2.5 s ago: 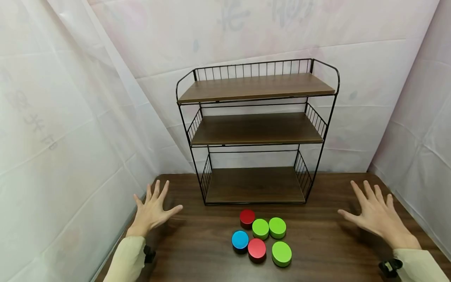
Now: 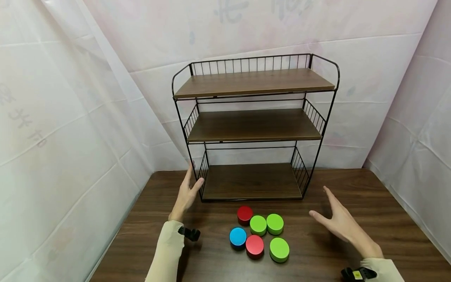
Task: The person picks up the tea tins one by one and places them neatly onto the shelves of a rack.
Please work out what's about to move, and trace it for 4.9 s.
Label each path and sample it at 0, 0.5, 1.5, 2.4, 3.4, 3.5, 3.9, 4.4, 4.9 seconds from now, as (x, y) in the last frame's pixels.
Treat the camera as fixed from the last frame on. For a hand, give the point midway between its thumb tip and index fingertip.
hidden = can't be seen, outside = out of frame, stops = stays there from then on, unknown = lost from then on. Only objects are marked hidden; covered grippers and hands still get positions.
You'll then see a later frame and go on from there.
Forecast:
right hand: (313, 199) (296, 210) (281, 214) (271, 220) stops

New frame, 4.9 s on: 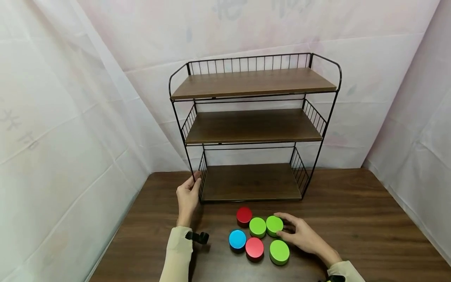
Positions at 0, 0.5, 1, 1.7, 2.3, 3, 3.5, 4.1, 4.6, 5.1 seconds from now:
round green tea tin: (275, 226) (275, 225) (275, 225) (276, 224) (277, 222) (279, 214) (282, 209) (283, 202) (282, 197) (279, 192)
right hand: (270, 223) (270, 224) (270, 223) (270, 223) (272, 220) (275, 211) (278, 207) (279, 200) (278, 196) (275, 190)

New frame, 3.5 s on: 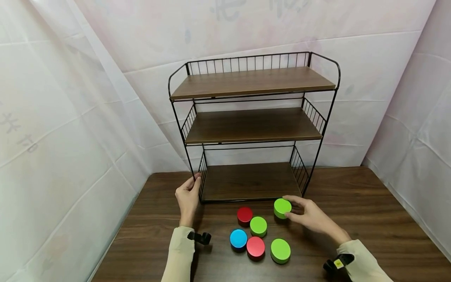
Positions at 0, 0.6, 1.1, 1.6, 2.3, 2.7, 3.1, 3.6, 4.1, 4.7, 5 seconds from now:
round green tea tin: (283, 208) (283, 201) (282, 196) (279, 191) (277, 184) (277, 182) (278, 182) (278, 183) stops
right hand: (278, 206) (279, 199) (278, 195) (275, 189) (273, 183) (273, 180) (274, 180) (275, 180) stops

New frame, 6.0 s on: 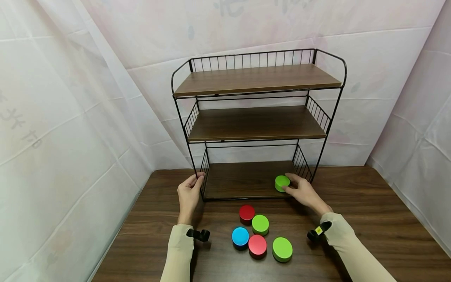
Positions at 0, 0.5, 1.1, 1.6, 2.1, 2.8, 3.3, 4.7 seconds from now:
right hand: (280, 180) (281, 180) (276, 179) (266, 179) (254, 189) (246, 196) (242, 201) (238, 214)

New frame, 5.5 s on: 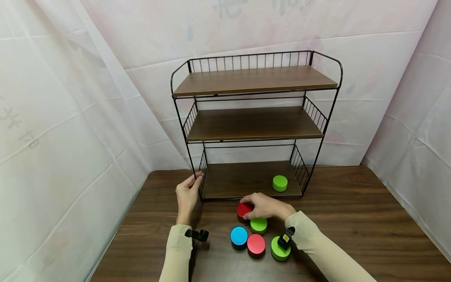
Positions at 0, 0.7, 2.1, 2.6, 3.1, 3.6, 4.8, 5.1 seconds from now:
round dark red tea tin: (245, 211) (241, 204) (235, 193) (233, 188) (231, 185) (228, 183) stops
right hand: (236, 211) (232, 203) (227, 192) (224, 187) (222, 183) (220, 181) stops

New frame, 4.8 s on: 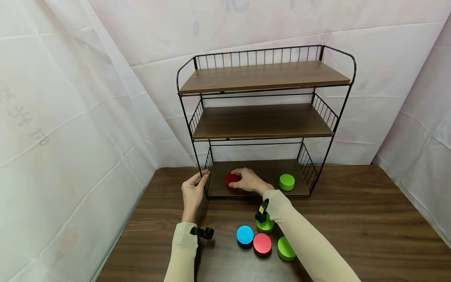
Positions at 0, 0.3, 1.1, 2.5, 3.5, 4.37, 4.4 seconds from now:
right hand: (224, 179) (224, 180) (229, 176) (248, 189) (261, 213) (260, 220) (260, 220)

